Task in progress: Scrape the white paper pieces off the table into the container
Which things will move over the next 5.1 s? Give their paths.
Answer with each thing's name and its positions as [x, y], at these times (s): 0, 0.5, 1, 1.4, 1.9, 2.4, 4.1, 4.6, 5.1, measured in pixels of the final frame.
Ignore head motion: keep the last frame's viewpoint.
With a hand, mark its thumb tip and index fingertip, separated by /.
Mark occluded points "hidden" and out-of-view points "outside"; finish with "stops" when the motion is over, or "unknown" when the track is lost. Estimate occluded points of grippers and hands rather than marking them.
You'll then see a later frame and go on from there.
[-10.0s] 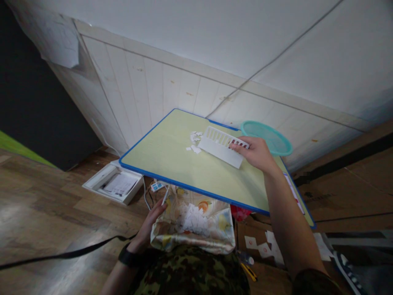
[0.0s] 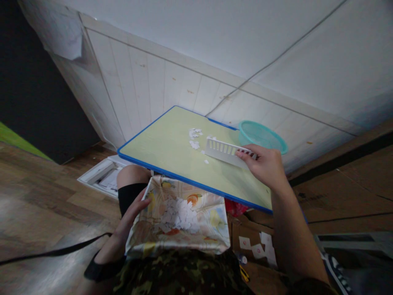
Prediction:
white slotted plastic scraper: [230, 152] [233, 150] [227, 150] [220, 150] [234, 157] [236, 173] [232, 176] [232, 161] [237, 162]
right hand: [239, 153]/[238, 152] [242, 151]/[240, 149] [236, 151]/[235, 150] [228, 150]/[227, 150] [244, 158]/[243, 156] [248, 174]/[246, 172] [247, 177]/[245, 176] [245, 162]/[244, 161] [250, 161]/[250, 159]

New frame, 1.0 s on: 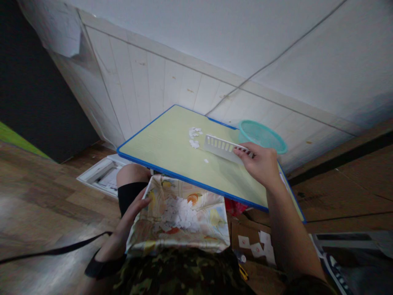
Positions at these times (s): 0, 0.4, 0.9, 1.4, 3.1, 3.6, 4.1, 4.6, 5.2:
white slotted plastic scraper: [227, 149] [220, 149] [234, 156] [236, 172] [232, 175] [232, 161] [237, 161] stops
right hand: [236, 150]/[235, 149] [228, 150]/[227, 149] [244, 157]/[243, 155] [248, 173]/[246, 172] [247, 176]/[246, 175] [245, 161]/[244, 160] [250, 160]/[250, 159] stops

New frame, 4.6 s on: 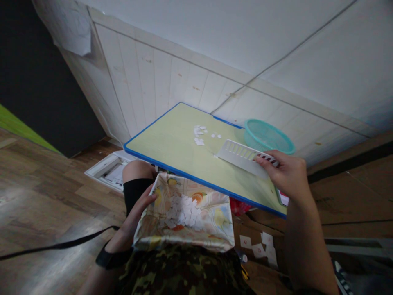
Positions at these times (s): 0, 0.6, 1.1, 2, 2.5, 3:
white slotted plastic scraper: [246, 158] [245, 160] [253, 162] [258, 163] [261, 164] [256, 176]
right hand: [258, 160]/[259, 158] [258, 161]/[258, 160] [263, 163]/[263, 161] [270, 162]/[266, 165] [274, 161]/[272, 162] [269, 175]/[267, 175]

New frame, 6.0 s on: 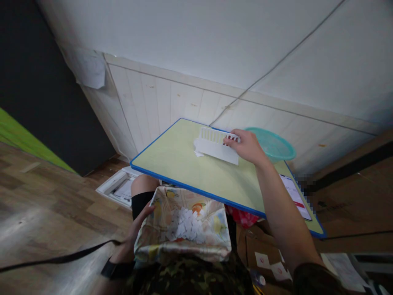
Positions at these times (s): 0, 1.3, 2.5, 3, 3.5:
white slotted plastic scraper: [218, 145] [231, 151] [228, 152] [235, 154] [233, 152]
basket with patterned fabric lining: [184, 225] [191, 224] [191, 226] [192, 226] hidden
small pile of white paper scraps: [197, 148] [206, 147] stops
left hand: [157, 205]/[161, 199] [163, 208]/[168, 205] [163, 214]/[163, 210] [165, 213]/[162, 212] unknown
right hand: [226, 141]/[226, 142] [238, 145]/[239, 145] [235, 146]/[236, 146] [240, 147]/[241, 147] [240, 146]/[240, 145]

